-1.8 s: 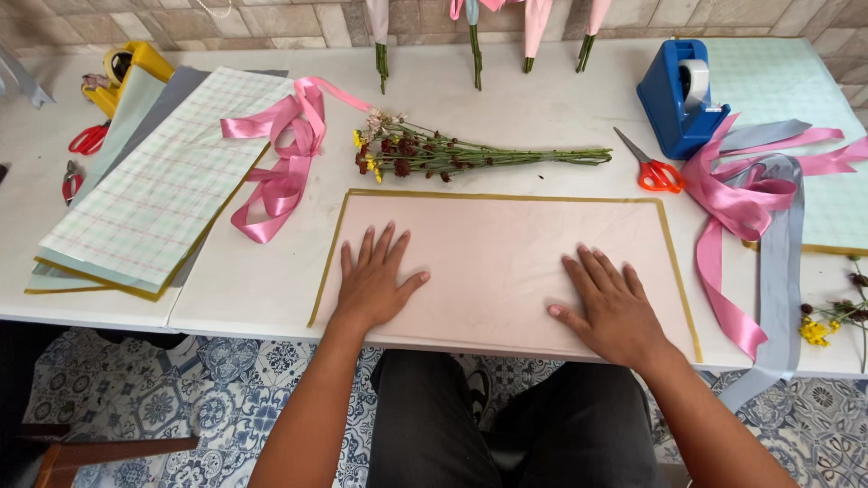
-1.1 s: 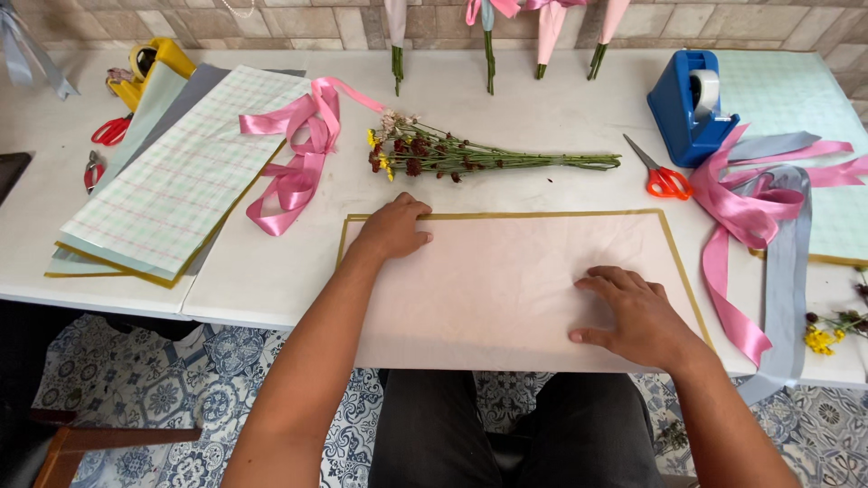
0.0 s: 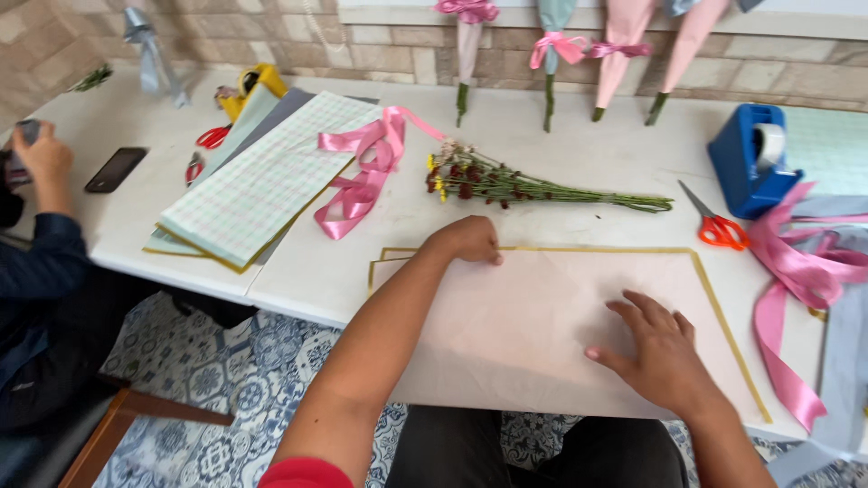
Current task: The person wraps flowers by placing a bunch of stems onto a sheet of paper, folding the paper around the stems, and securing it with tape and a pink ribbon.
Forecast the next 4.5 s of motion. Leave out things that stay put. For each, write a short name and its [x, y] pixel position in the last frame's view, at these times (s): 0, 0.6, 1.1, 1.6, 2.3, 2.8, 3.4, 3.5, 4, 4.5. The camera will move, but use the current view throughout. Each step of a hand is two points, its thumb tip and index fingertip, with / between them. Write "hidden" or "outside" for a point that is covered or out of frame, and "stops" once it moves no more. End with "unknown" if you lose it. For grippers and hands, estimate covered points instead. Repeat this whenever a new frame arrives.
pink wrapping paper with gold border: [549, 327] [551, 334] [552, 330] [561, 334] [549, 340] [562, 339] [565, 319] [559, 316] [503, 318] [500, 321]
left hand: [499, 262]/[480, 255] [482, 269]/[474, 264] [450, 271]/[444, 272] [456, 268]/[470, 259] [434, 313]/[459, 295] [487, 328]/[506, 308] [446, 283]/[465, 272] [442, 284]/[459, 269] [404, 274]/[425, 256] [408, 288]/[441, 271]
right hand: [593, 353]/[610, 308] [569, 361]/[589, 308] [574, 358]/[596, 313] [574, 356]/[595, 311] [559, 344]/[573, 298] [543, 341]/[562, 299] [569, 321]/[602, 292] [564, 319]/[598, 288] [655, 300]/[685, 249] [688, 330]/[711, 291]

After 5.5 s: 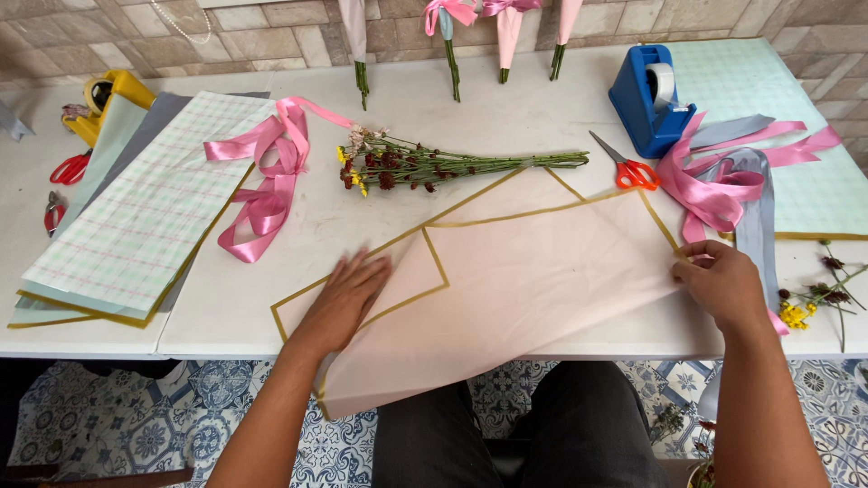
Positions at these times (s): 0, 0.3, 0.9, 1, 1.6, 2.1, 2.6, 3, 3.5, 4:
pink wrapping paper with gold border: [495, 285] [504, 282] [506, 287] [508, 285] [507, 283] [515, 276] [509, 268] [508, 268] [508, 273] [507, 282]
left hand: [377, 293]/[393, 267] [361, 260]/[389, 249] [368, 304]/[354, 258] [369, 293]/[341, 306] [356, 310]/[344, 317] [335, 355]/[329, 359] [332, 337]/[334, 351] [329, 334]/[325, 355] [327, 337]/[321, 353] [326, 346]/[319, 366]
right hand: [681, 270]/[678, 262] [676, 264]/[687, 278] [682, 277]/[686, 280] [675, 272]/[687, 276] [684, 266]/[694, 269] [683, 265]/[699, 268] [678, 263]/[693, 259] stops

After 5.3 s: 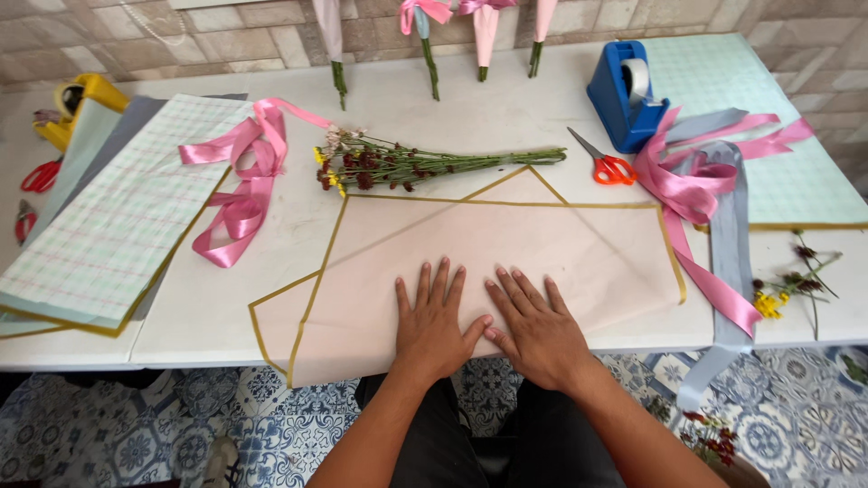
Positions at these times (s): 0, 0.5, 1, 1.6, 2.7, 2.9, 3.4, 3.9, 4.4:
pink wrapping paper with gold border: [486, 278] [480, 275] [479, 272] [471, 277] [484, 275] [484, 274] [473, 270] stops
left hand: [491, 316]/[462, 272] [493, 314]/[463, 269] [483, 308]/[460, 264] [485, 317]/[455, 273] [407, 301]/[381, 263] [394, 301]/[370, 263] [530, 319]/[508, 274] [382, 311]/[360, 273] [350, 312]/[324, 279]
right hand: [484, 329]/[486, 286] [580, 303]/[601, 260] [531, 295]/[547, 258] [512, 226]/[527, 195] [535, 316]/[541, 273] [564, 310]/[575, 271] [551, 308]/[567, 270] [555, 312]/[569, 267] [592, 306]/[612, 264]

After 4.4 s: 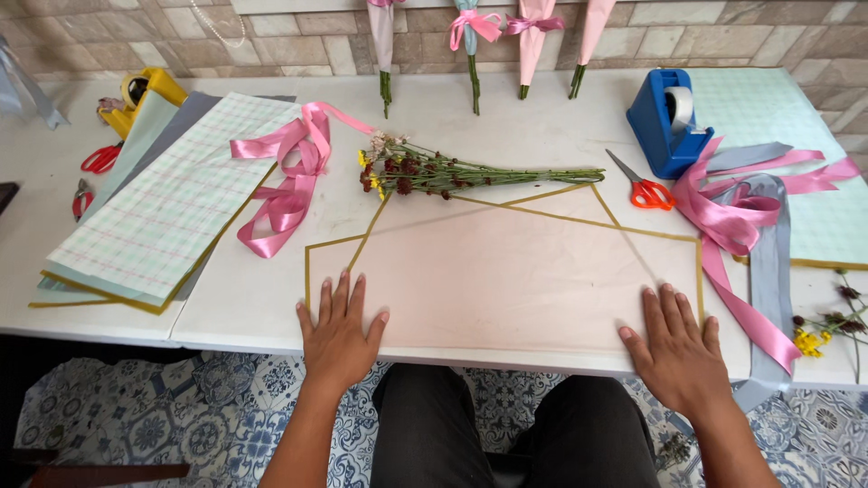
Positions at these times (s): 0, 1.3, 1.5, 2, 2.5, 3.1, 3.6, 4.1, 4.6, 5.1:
left hand: [384, 311]/[360, 276] [532, 345]/[510, 292] [532, 346]/[509, 292] [528, 345]/[509, 288] [529, 344]/[509, 288] [527, 345]/[507, 287] [463, 343]/[446, 289] [357, 335]/[340, 288] [305, 335]/[296, 294] [523, 369]/[517, 322]
right hand: [625, 328]/[647, 288] [593, 344]/[611, 297] [653, 344]/[677, 302] [698, 351]/[709, 302] [712, 358]/[717, 312] [541, 337]/[537, 298] [542, 336]/[539, 296] [541, 337]/[538, 296] [540, 336]/[538, 295] [526, 348]/[526, 305]

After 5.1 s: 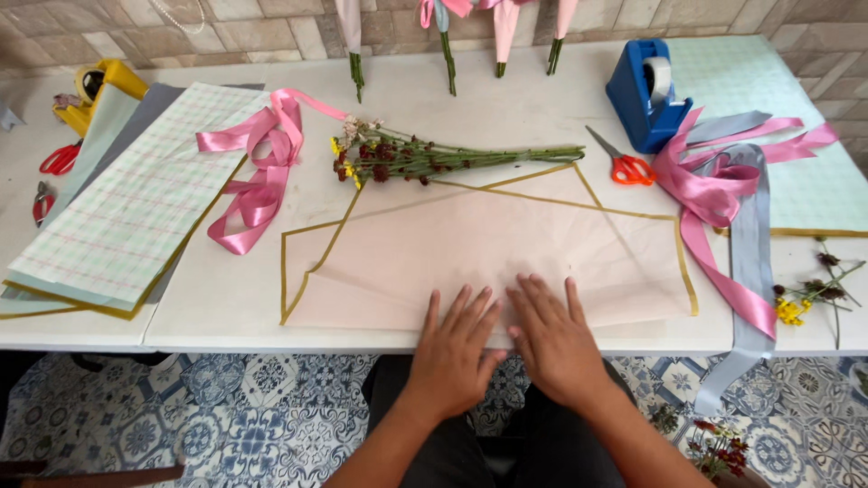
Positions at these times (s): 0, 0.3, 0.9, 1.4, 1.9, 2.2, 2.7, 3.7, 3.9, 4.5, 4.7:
pink wrapping paper with gold border: [488, 260] [487, 259] [486, 259] [474, 247] [474, 247] [474, 247] [474, 247] [474, 247] [474, 247] [492, 248] [491, 249]
bunch of flowers with green stems: [438, 157] [438, 157] [438, 157] [438, 157] [435, 157] [441, 147] [528, 143] [478, 234] [474, 231] [490, 236] [490, 236]
left hand: [507, 352]/[500, 305] [475, 359]/[458, 306] [412, 313]/[401, 293] [505, 321]/[494, 279] [505, 320]/[495, 274] [506, 321]/[495, 273] [512, 294]/[499, 256] [470, 268]/[472, 248] [477, 268]/[466, 244] [312, 287]/[262, 288] [326, 290]/[271, 285]
right hand: [510, 330]/[508, 288] [517, 359]/[536, 293] [564, 357]/[589, 292] [561, 330]/[584, 292] [508, 163]/[488, 144] [496, 154]/[492, 142] [540, 208]/[548, 174] [485, 287]/[497, 246] [481, 297]/[486, 256] [653, 270]/[646, 318] [644, 268]/[648, 316]

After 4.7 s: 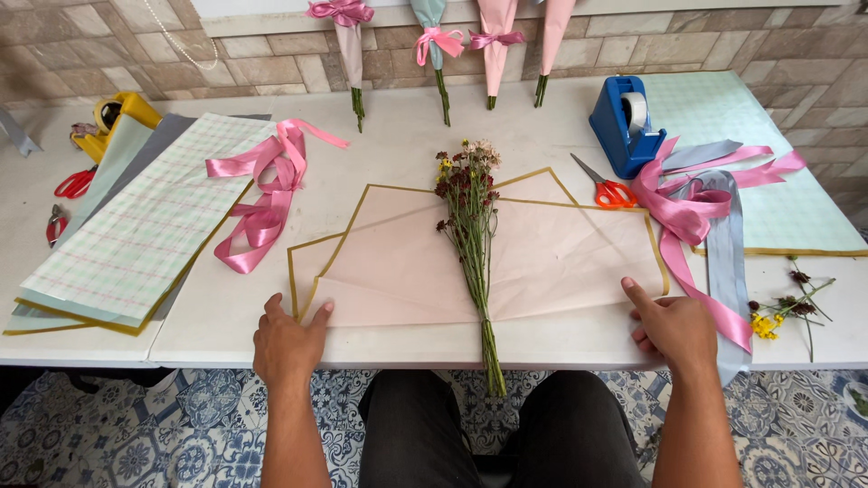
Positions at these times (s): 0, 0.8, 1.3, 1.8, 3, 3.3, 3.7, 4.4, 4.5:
pink wrapping paper with gold border: [481, 262] [482, 257] [459, 255] [449, 242] [476, 254] [477, 254] [481, 254] stops
left hand: [328, 303]/[275, 298] [496, 304]/[485, 264] [496, 303]/[488, 262] [485, 289]/[482, 261] [496, 301]/[483, 272] stops
right hand: [626, 282]/[631, 327] [614, 267]/[609, 286] [517, 260]/[518, 269] [507, 278]/[500, 267] [551, 295]/[541, 290] [547, 307]/[527, 277] [514, 327]/[514, 307] [651, 289]/[694, 215] [650, 297]/[676, 225]

